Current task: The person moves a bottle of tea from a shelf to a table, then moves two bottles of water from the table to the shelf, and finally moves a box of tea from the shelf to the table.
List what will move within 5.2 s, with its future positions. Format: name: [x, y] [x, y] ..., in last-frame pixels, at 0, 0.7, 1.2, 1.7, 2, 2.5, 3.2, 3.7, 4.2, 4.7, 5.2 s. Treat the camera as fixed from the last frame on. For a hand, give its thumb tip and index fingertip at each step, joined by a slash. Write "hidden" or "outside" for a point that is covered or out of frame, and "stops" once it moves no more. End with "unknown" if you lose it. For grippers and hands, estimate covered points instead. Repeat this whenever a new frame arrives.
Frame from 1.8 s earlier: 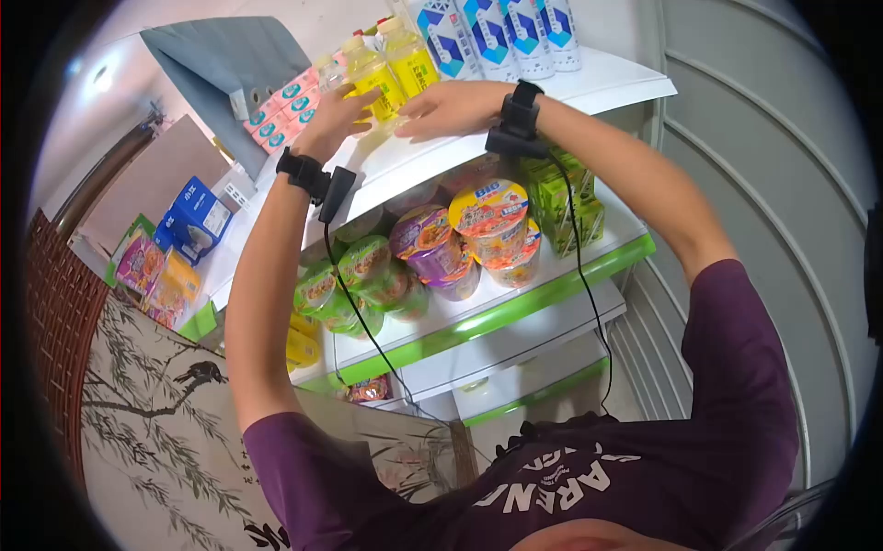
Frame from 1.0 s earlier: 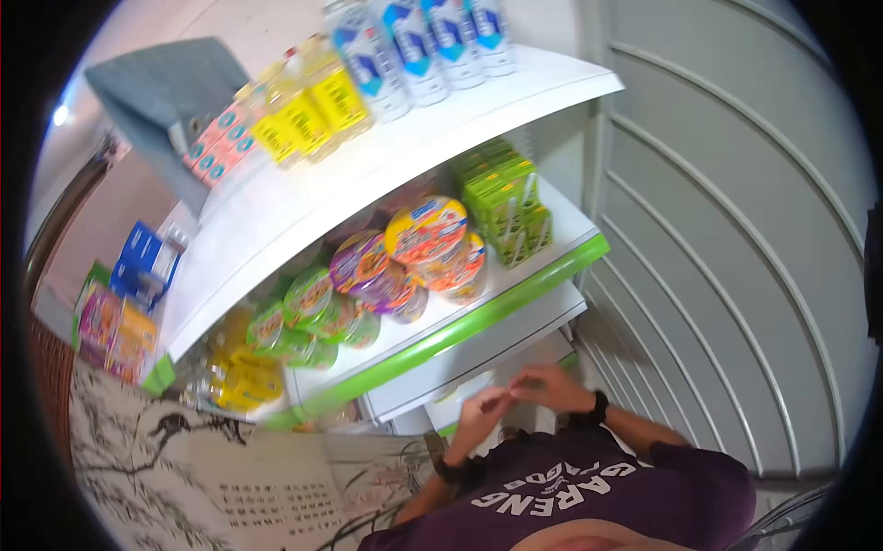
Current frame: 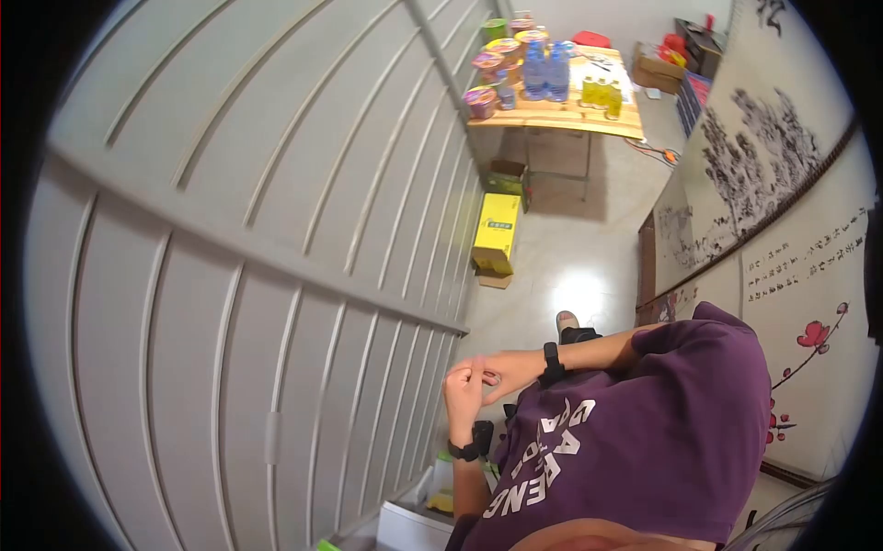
small yellow drink bottle: [613, 102] [613, 102] [613, 102] [613, 102] [613, 102] [616, 103] [597, 104] [537, 157] [534, 246] [542, 335] [472, 439]
left hand: [480, 356]/[490, 375] [581, 202]/[585, 228] [592, 133]/[593, 152] [607, 103]/[606, 100] [615, 99]/[607, 89] [618, 103]/[609, 98] [578, 131]/[575, 134] [558, 150]/[535, 161] [553, 227]/[528, 249] [548, 322]/[536, 348] [478, 426]/[471, 455]
right hand: [486, 404]/[469, 383] [577, 227]/[573, 223] [585, 148]/[577, 137] [614, 113]/[618, 108] [617, 105]/[625, 96] [616, 105]/[621, 94] [600, 104]/[596, 94] [552, 138]/[528, 137] [547, 236]/[525, 245] [547, 321]/[524, 345] [472, 429]/[457, 446]

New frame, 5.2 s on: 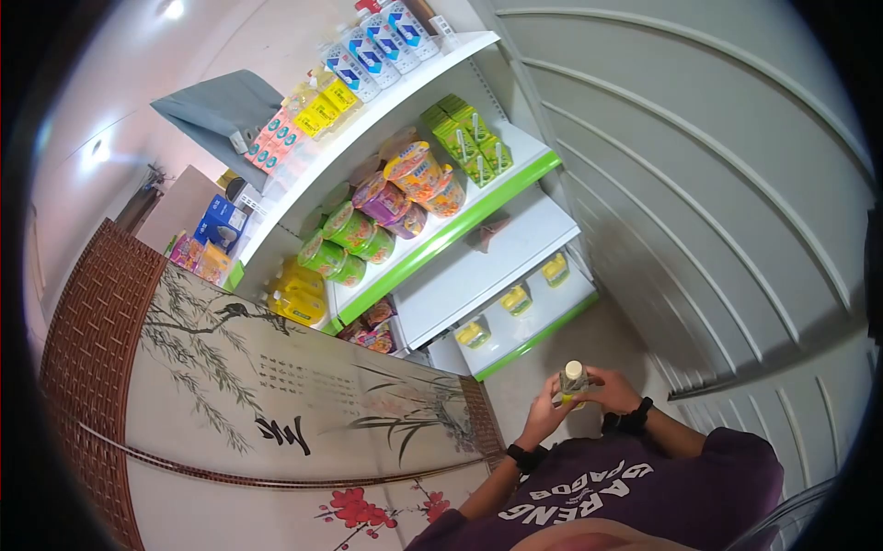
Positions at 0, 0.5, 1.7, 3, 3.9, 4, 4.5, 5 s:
small yellow drink bottle: [571, 383] [485, 346] [297, 127] [309, 121] stops
left hand: [576, 398]/[561, 370] [497, 362]/[478, 342] [302, 132]/[297, 127] [484, 314]/[483, 306] [597, 458]/[603, 463] [602, 490]/[608, 493] outside outside
right hand: [576, 398]/[576, 370] [493, 358]/[492, 330] [312, 152]/[309, 123] [512, 310]/[515, 311] [569, 464]/[571, 465] [575, 496]/[579, 493] outside outside

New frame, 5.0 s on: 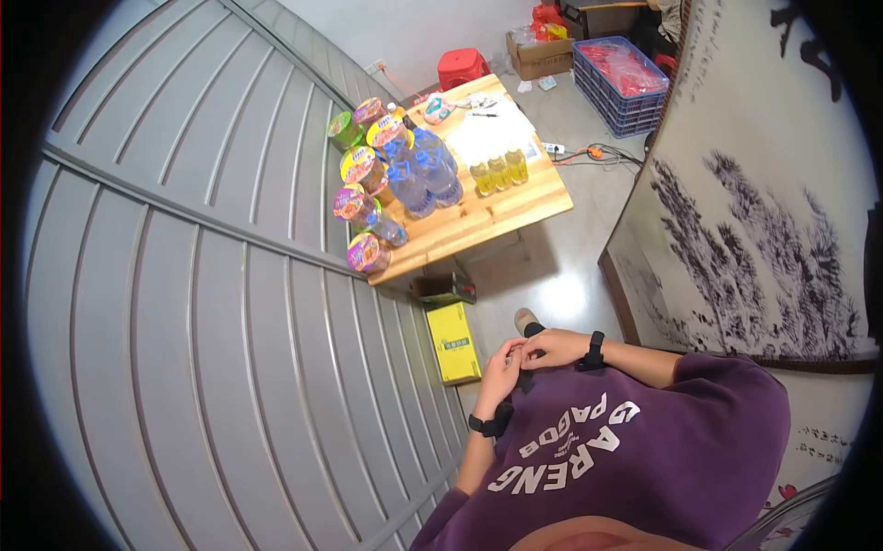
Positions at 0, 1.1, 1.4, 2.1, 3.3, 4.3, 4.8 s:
small yellow drink bottle: [517, 168] [516, 159] [518, 169] [484, 273] [547, 549] outside hidden
left hand: [519, 349]/[523, 340] [490, 230]/[492, 224] [492, 232]/[492, 226] [496, 281]/[467, 277] [552, 540]/outside outside unknown
right hand: [528, 368]/[526, 366] [516, 165]/[513, 140] [519, 169]/[519, 153] [491, 267]/[473, 262] [543, 547]/outside outside unknown

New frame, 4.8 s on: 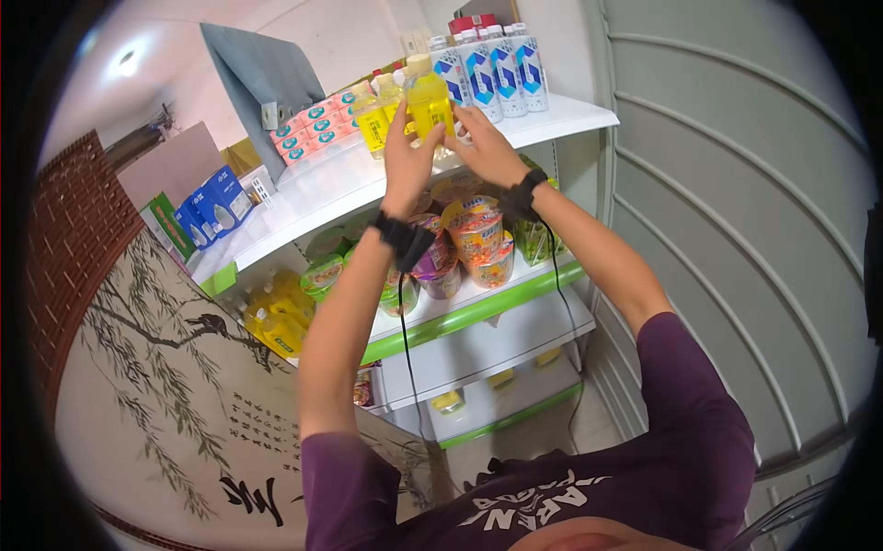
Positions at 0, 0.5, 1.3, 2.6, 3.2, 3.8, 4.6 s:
left hand: [442, 127]/[409, 100] [445, 120]/[415, 107] [441, 143]/[420, 124] outside outside unknown
right hand: [445, 140]/[447, 102] [445, 128]/[450, 106] [473, 189]/[472, 155] outside unknown

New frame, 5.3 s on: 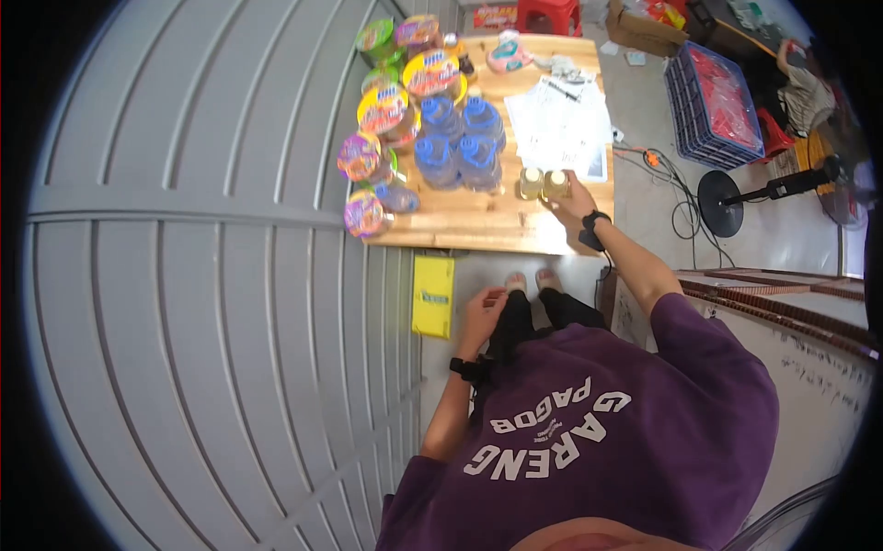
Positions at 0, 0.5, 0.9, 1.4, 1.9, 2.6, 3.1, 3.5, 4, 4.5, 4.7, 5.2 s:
small yellow drink bottle: [556, 185] [529, 281] [438, 416] [431, 499] [441, 526] outside outside outside outside outside outside hidden
left hand: [504, 296]/[503, 290] [501, 343]/[490, 327] [450, 444]/[429, 429] [440, 515]/[427, 509] [442, 534]/[440, 531] outside outside outside outside outside outside [404, 550]/[406, 546]
right hand: [549, 196]/[560, 172] [524, 297]/[528, 267] [441, 435]/[422, 417] [437, 508]/[417, 504] [442, 533]/[427, 532] outside outside outside outside outside outside outside

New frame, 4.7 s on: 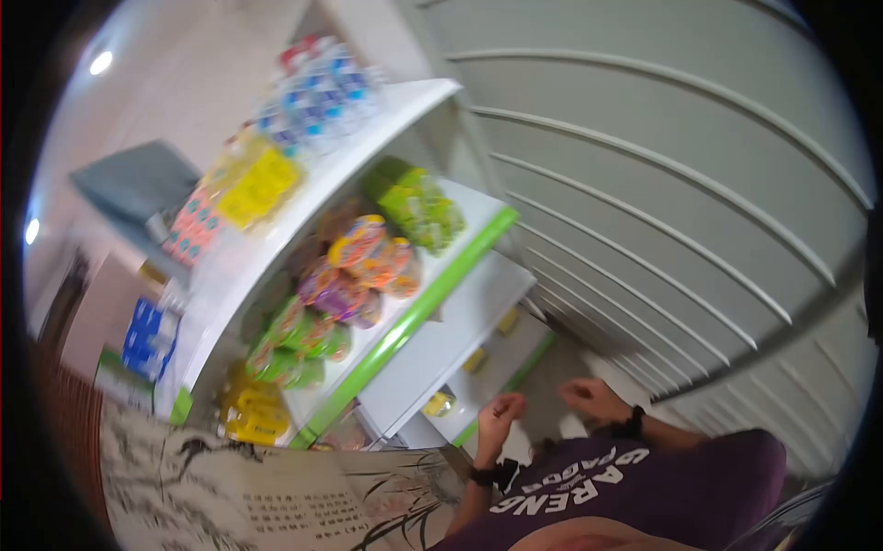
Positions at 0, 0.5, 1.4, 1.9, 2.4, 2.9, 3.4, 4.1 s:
left hand: [517, 402]/[518, 397] [648, 455]/[648, 454] outside unknown
right hand: [565, 398]/[559, 391] [665, 463]/[661, 456] unknown

